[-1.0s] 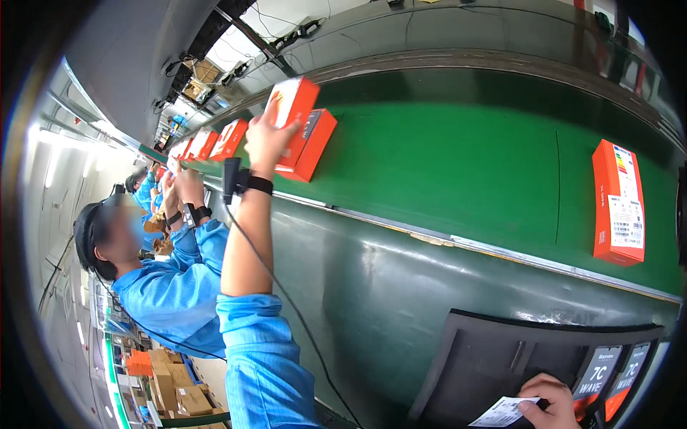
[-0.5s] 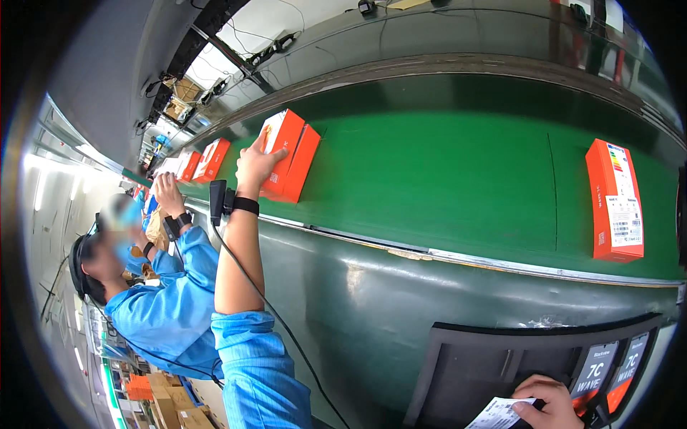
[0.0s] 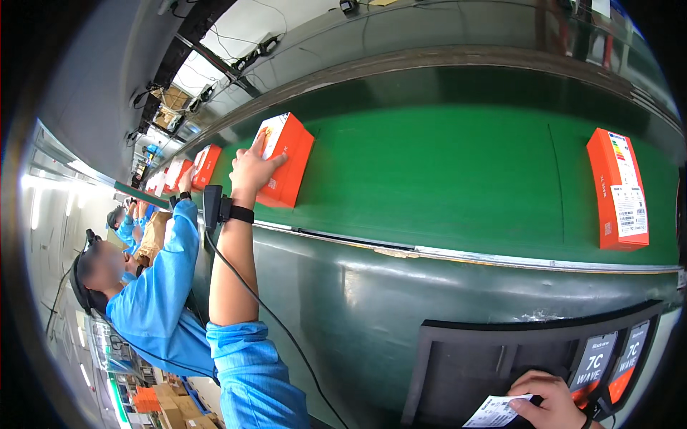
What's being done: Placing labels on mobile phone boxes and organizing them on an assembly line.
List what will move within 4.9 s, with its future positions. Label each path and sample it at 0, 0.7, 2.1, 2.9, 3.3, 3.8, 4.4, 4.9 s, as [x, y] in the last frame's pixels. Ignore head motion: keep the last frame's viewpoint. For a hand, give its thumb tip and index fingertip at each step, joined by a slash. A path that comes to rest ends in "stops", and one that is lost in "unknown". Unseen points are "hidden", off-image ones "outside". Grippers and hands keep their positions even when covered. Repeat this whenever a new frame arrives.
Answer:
orange phone box: [281, 159] [310, 152] [602, 174] stops
white barcode label: [496, 411] [491, 409] [444, 143] [546, 175] stops
left hand: [284, 159]/[260, 134] [300, 140]/[311, 133] [404, 143]/[401, 170] [573, 323]/[579, 304] [565, 319]/[563, 307] [551, 324]/[554, 311] [538, 334]/[544, 319] [498, 373]/[520, 336]
right hand: [514, 403]/[514, 399] [497, 399]/[492, 391] [514, 409]/[548, 392] unknown

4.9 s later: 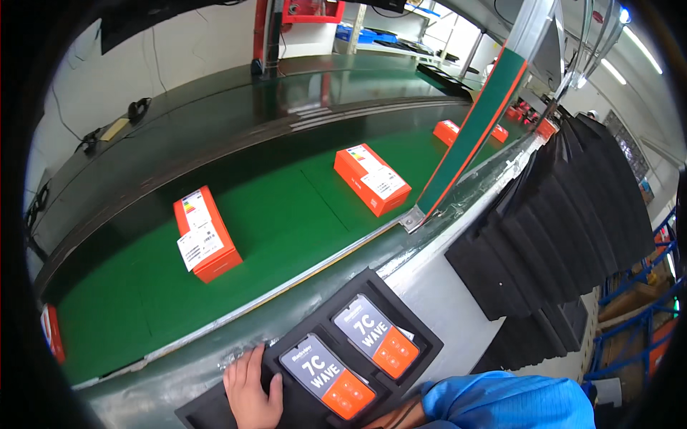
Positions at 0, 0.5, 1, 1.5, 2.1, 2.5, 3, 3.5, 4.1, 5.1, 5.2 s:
phone with 7C WAVE screen film: [327, 376] [327, 376] [327, 376] [332, 388] outside hidden hidden hidden hidden hidden hidden
white barcode label: hidden hidden hidden hidden [327, 390] [321, 407] outside [291, 425] outside outside [268, 426]
left hand: [279, 381]/[262, 350] [280, 390]/[259, 356] [253, 384]/[261, 380] [304, 397]/[313, 386] [177, 428]/[181, 406] unknown
right hand: outside outside outside [369, 349]/[361, 349] [336, 386]/[313, 370] [319, 401]/[318, 388] [273, 427]/[292, 418] [281, 420]/[295, 413] [288, 412]/[299, 405] [267, 415]/[260, 413] [267, 412]/[261, 410]

